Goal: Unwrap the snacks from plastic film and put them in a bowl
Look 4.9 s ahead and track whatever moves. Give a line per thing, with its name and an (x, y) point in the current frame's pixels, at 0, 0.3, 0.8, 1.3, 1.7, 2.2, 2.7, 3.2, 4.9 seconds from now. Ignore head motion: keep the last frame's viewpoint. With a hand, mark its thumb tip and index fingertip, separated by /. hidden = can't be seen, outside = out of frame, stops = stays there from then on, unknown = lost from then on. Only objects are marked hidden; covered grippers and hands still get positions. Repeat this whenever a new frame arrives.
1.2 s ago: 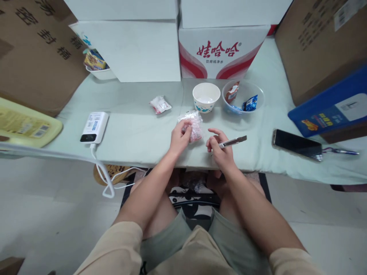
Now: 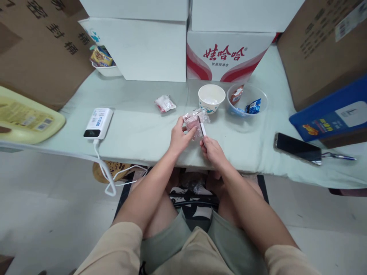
pink snack packet: (194, 125) (193, 122) (178, 116) (200, 133) (197, 134) (198, 135) (209, 131) (217, 135) (245, 94)
clear plastic film: (196, 121) (195, 119) (176, 112) (201, 133) (198, 137) (199, 135) (200, 139) (198, 132) (195, 128)
small white-handled knife: (202, 129) (200, 131) (197, 136) (221, 132) stops
left hand: (199, 125)/(193, 119) (198, 124)/(192, 118) (173, 111)/(171, 109) (199, 127)/(196, 123) (190, 127)/(186, 126) (193, 130)/(192, 131) (196, 124)/(190, 127) (187, 119)/(186, 121) (180, 113)/(179, 115)
right hand: (202, 134)/(201, 145) (201, 136)/(199, 147) (199, 143)/(202, 155) (221, 139)/(220, 127) (208, 152)/(200, 150) (212, 144)/(206, 143) (205, 139)/(207, 130) (213, 138)/(216, 133) (240, 96)/(246, 94)

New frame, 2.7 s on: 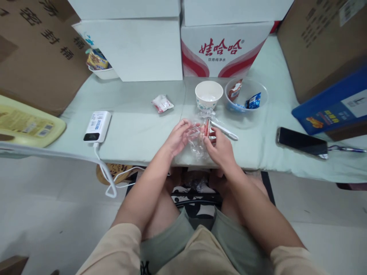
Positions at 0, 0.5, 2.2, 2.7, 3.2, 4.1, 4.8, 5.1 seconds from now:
pink snack packet: (208, 129) (216, 133) (243, 89) (249, 89) stops
clear plastic film: (198, 137) (196, 131) (193, 126) (194, 131) (182, 137) (177, 132) (185, 134) (186, 136)
left hand: (194, 123)/(188, 126) (184, 117)/(183, 120) (177, 112)/(176, 114) (172, 110)/(173, 116) (163, 122)/(158, 117) (139, 132)/(133, 121) (156, 138)/(153, 142) (154, 126)/(153, 133)
right hand: (203, 137)/(206, 128) (212, 136)/(215, 130) (239, 91)/(245, 88) (228, 109)/(224, 105) (194, 167)/(189, 144) (210, 146)/(203, 144) (224, 129)/(226, 123) (219, 131)/(221, 126)

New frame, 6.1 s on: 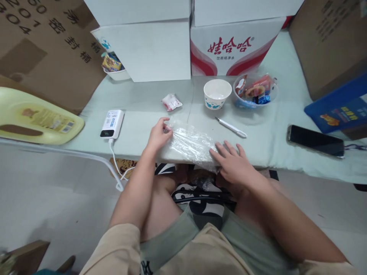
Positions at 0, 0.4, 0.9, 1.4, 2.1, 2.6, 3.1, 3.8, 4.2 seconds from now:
clear plastic film: (192, 144) (203, 158) (199, 136) (200, 135) (199, 134) (203, 139) (202, 128) (203, 133) (201, 132)
left hand: (172, 133)/(172, 121) (189, 133)/(190, 121) (195, 129)/(194, 129) (189, 126)/(189, 125) (189, 130)/(184, 114) (192, 126)/(194, 127) (194, 125)/(192, 123) (190, 133)/(190, 129) (188, 134)/(190, 120)
right hand: (221, 167)/(210, 153) (206, 146)/(205, 133) (208, 130)/(208, 127) (216, 128)/(213, 125) (212, 132)/(216, 118) (206, 131)/(210, 134) (209, 129)/(210, 127) (214, 130)/(216, 121) (212, 131)/(216, 124)

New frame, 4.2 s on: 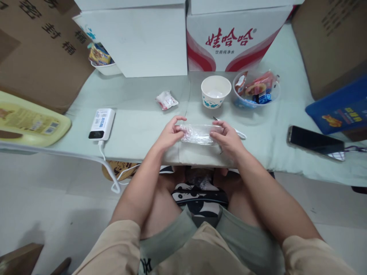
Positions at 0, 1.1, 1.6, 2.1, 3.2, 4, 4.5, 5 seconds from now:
clear plastic film: (198, 134) (206, 129) hidden hidden (213, 93) stops
small white-handled knife: (238, 133) (238, 133) (238, 133) (238, 133) (238, 133) (218, 125) (211, 129) (235, 130)
red and white snack packet: (167, 100) (167, 100) (167, 100) (167, 100) (191, 116) (186, 112) (179, 104) (200, 132)
clear plastic film: (167, 99) (167, 99) (167, 99) (167, 99) (192, 115) (187, 111) (180, 103) (201, 132)
left hand: (184, 136)/(186, 120) (200, 122)/(196, 116) (188, 124)/(189, 118) (190, 127)/(193, 126) (187, 120)/(184, 108) (184, 115)/(179, 106) (173, 109)/(164, 97) (195, 118)/(198, 115)
right hand: (209, 133)/(214, 125) (206, 127)/(214, 116) (214, 94)/(211, 92) unknown

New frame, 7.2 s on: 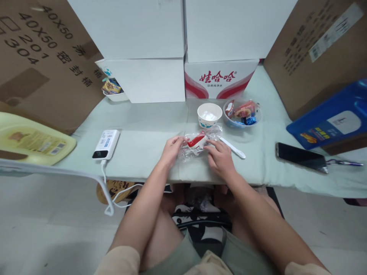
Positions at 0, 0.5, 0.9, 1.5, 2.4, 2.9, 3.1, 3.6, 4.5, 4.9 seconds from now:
red and white snack packet: (197, 142) (204, 148) (244, 130) (239, 112) (243, 114) stops
clear plastic film: (196, 145) (189, 144) (190, 147) (192, 147) (203, 159) (192, 154) (196, 156) (203, 159) (196, 151) (197, 153)
left hand: (186, 137)/(187, 142) (178, 135)/(179, 137) (174, 136)/(176, 137) (175, 135)/(177, 137) (182, 156)/(186, 146) (181, 141)/(181, 139) (183, 145)/(180, 135) (181, 146)/(179, 139) (171, 130)/(167, 129) (170, 135)/(159, 125)
right hand: (210, 155)/(200, 146) (210, 151)/(201, 145) (253, 132)/(245, 122) (245, 114)/(240, 114) (220, 138)/(220, 139) (208, 159)/(204, 149) (213, 150)/(210, 145) (227, 136)/(228, 135) (219, 141)/(232, 123) (222, 143)/(228, 129)

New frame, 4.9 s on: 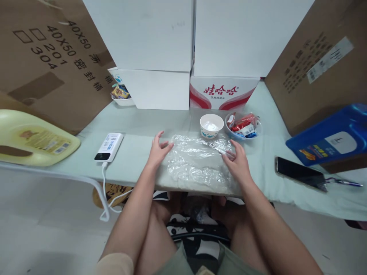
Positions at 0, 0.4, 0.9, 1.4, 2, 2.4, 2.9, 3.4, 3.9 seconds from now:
clear plastic film: (198, 162) (197, 163) (201, 162) (201, 165) (190, 158) (187, 157) (186, 158) (192, 170) (202, 175)
left hand: (172, 143)/(163, 131) (183, 165)/(184, 151) (179, 160)/(179, 152) (178, 145)/(176, 138) (175, 147)/(169, 135) (171, 144)/(171, 135) (168, 141)/(165, 137) (177, 152)/(175, 135) (188, 158)/(187, 145)
right hand: (223, 154)/(229, 140) (215, 165)/(213, 154) (221, 164)/(226, 162) (222, 153)/(224, 145) (207, 173)/(200, 163) (207, 167)/(203, 167) (204, 177)/(202, 179) (209, 175)/(204, 170) (200, 161)/(204, 162)

